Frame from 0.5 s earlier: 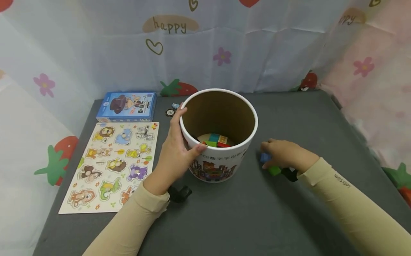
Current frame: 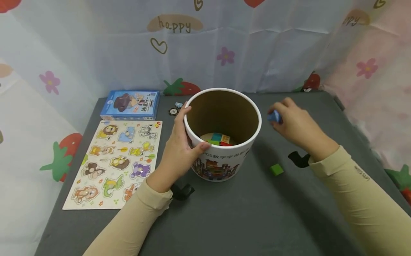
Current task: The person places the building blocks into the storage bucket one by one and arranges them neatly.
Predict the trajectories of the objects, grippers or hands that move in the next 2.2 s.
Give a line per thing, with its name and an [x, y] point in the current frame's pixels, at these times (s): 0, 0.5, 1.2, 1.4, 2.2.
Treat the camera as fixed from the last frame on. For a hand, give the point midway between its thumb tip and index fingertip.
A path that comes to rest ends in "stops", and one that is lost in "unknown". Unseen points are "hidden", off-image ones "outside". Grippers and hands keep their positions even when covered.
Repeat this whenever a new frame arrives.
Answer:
blue building block: [274, 117] [219, 118] hidden hidden hidden
green building block: [277, 169] [277, 169] [277, 169] [276, 169] [266, 96]
right hand: [261, 122] [213, 120] [265, 139] [264, 168] [258, 106]

